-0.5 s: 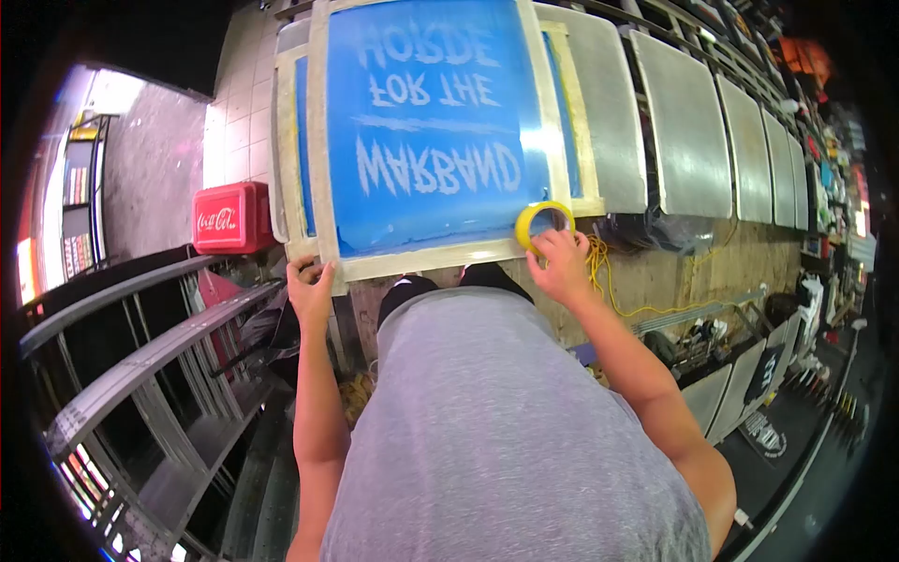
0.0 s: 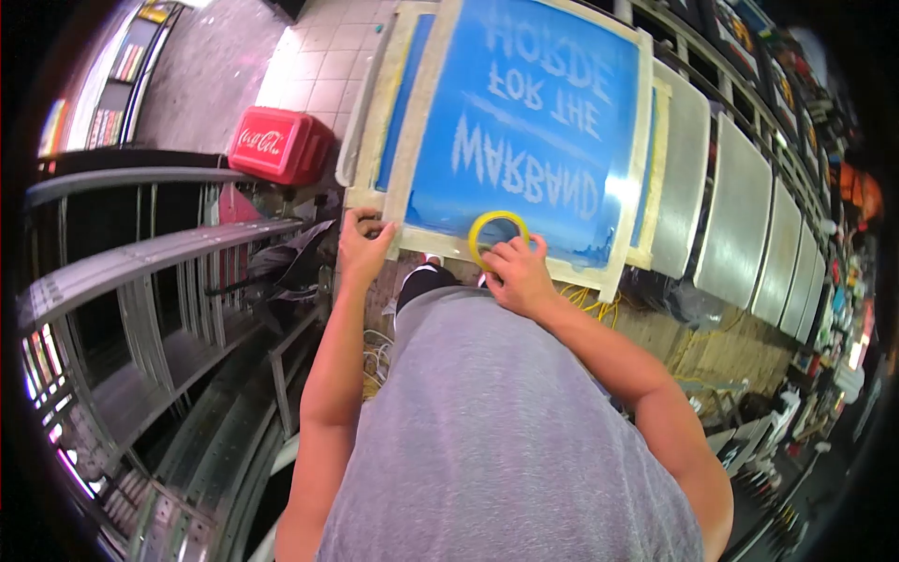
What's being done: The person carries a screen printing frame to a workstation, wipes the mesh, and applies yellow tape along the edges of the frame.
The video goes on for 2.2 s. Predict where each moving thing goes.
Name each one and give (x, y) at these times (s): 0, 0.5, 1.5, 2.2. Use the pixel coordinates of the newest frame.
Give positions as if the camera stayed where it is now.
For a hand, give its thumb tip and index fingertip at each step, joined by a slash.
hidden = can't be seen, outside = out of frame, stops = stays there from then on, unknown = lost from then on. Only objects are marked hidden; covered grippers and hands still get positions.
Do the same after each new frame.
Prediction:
yellow tape roll: (499, 240) (414, 224) (631, 282) (556, 275)
left hand: (393, 222)/(373, 209) (379, 214)/(365, 208) (413, 218)/(407, 188) (531, 321)/(541, 297)
right hand: (492, 271)/(487, 257) (414, 256)/(405, 243) (618, 298)/(627, 287) (621, 305)/(630, 246)

